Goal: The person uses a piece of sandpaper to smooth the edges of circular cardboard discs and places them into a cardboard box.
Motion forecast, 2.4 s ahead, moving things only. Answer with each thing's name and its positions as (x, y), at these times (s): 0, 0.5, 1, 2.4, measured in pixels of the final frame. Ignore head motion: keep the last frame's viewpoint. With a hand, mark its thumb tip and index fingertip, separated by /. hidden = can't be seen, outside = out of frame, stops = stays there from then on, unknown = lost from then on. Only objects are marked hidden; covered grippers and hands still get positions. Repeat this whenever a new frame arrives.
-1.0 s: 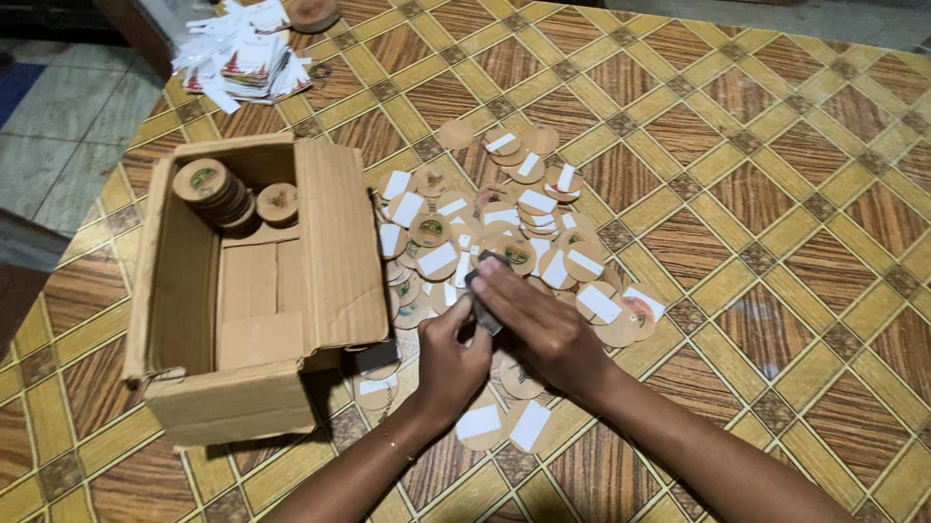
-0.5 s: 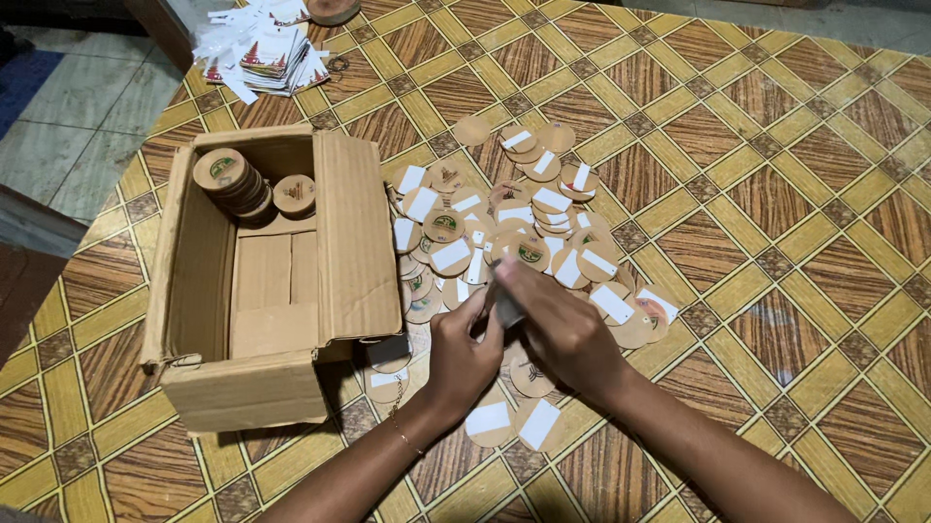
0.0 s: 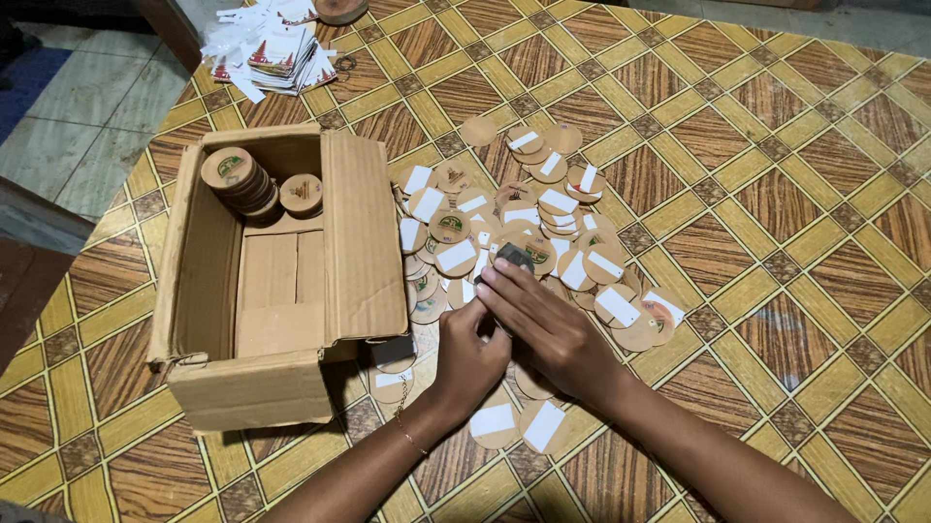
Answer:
dark gray sandpaper piece: (512, 260) (521, 296) (504, 303) (512, 292)
round cardboard disc: (487, 323) (498, 302) (487, 314) (495, 304)
left hand: (501, 310)/(499, 334) (511, 291)/(525, 280) (506, 303)/(509, 286) (507, 297)/(514, 274)
right hand: (492, 326)/(474, 293) (516, 312)/(510, 268) (501, 324)/(495, 276) (520, 308)/(506, 263)

